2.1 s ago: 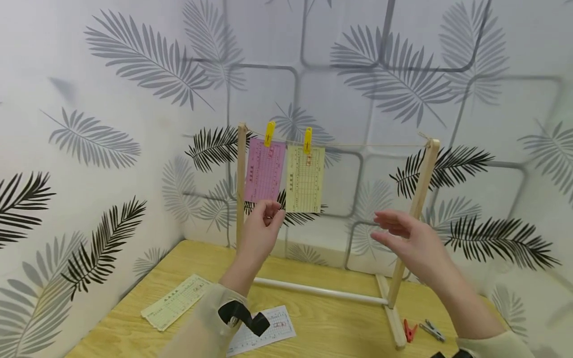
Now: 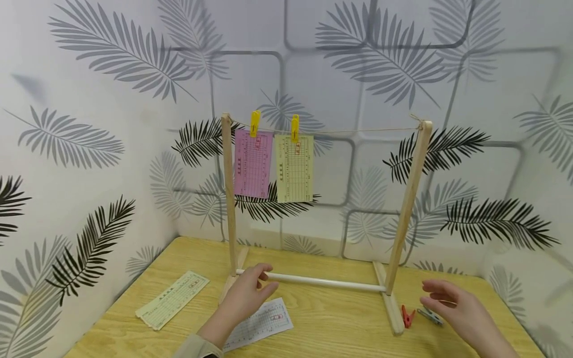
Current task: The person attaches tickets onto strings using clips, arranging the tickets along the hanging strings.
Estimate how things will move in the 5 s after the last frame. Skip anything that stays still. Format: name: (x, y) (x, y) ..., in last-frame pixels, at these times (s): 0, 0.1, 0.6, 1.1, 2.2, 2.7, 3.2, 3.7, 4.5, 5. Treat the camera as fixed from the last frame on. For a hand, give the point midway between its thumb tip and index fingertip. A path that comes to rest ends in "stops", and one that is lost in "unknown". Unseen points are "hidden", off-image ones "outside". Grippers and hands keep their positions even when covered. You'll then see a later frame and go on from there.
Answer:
left hand: (279, 269) (278, 271) (275, 277) (271, 283) (265, 298) (263, 303) (263, 304) (265, 298) (258, 299) (260, 296)
right hand: (411, 278) (411, 279) (412, 285) (407, 292) (405, 302) (405, 305) (406, 307) (410, 310) (408, 301) (408, 303)

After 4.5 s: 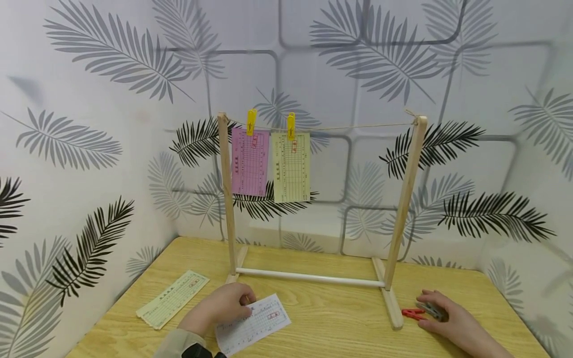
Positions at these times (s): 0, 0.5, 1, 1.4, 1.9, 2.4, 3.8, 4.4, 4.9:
white paper ticket: (253, 324) (257, 321) (265, 309) (270, 295) (271, 289) (271, 288) (281, 275) (295, 261) (309, 243)
red clip: (414, 313) (413, 313) (413, 313) (414, 313) (415, 312) (418, 309) (428, 268) (422, 232) (412, 201)
left hand: (258, 297) (260, 293) (266, 283) (266, 273) (266, 270) (266, 269) (272, 257) (283, 244) (296, 230)
right hand: (407, 296) (406, 298) (407, 300) (409, 301) (410, 303) (410, 299) (423, 253) (418, 223) (408, 197)

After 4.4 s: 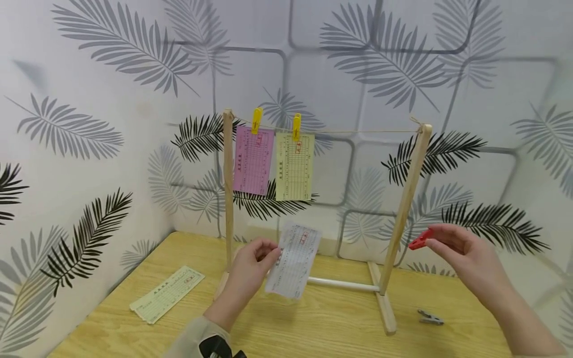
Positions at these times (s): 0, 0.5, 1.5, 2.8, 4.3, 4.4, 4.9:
white paper ticket: (294, 262) (310, 245) (325, 208) (336, 184) (333, 175) stops
red clip: (421, 239) (414, 207) (375, 143) (347, 119) (343, 129) stops
left hand: (282, 245) (296, 231) (308, 199) (316, 176) (317, 170) stops
right hand: (417, 230) (410, 203) (370, 141) (344, 114) (339, 124) stops

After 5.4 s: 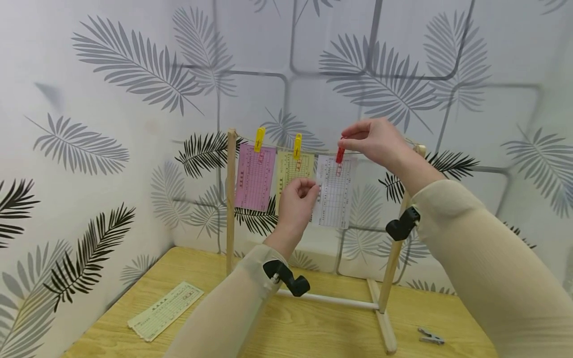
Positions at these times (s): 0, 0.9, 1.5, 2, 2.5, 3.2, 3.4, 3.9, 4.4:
left hand: (317, 186) (314, 187) (311, 188) (309, 191) (304, 202) (288, 230) (283, 236) (271, 248) (253, 256)
right hand: (337, 144) (340, 145) (345, 145) (354, 148) (362, 169) (364, 235) (364, 250) (381, 279) (399, 296)

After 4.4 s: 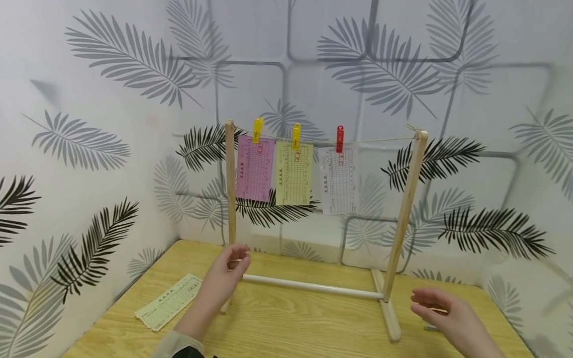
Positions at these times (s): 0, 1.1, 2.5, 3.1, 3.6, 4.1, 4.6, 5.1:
left hand: (255, 249) (225, 254) (194, 264) (189, 270) (190, 279) stops
right hand: (403, 286) (422, 294) (424, 300) (421, 306) stops

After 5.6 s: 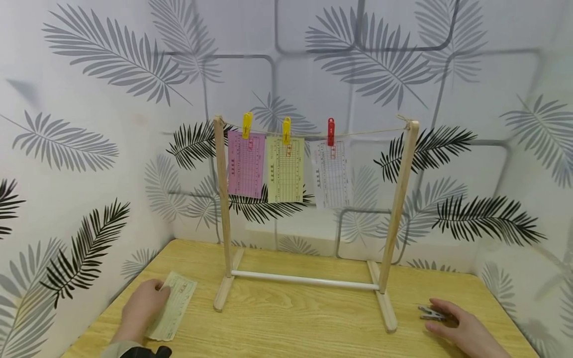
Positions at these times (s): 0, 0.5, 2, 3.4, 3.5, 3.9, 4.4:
pale yellow paper ticket: (171, 306) (188, 297) (233, 289) (239, 289) stops
gray clip: (432, 313) (433, 318) (422, 323) stops
left hand: (178, 281) (196, 270) (234, 264) (239, 264) stops
right hand: (415, 299) (418, 304) (417, 302) (417, 311) (417, 309) (414, 307) (419, 310)

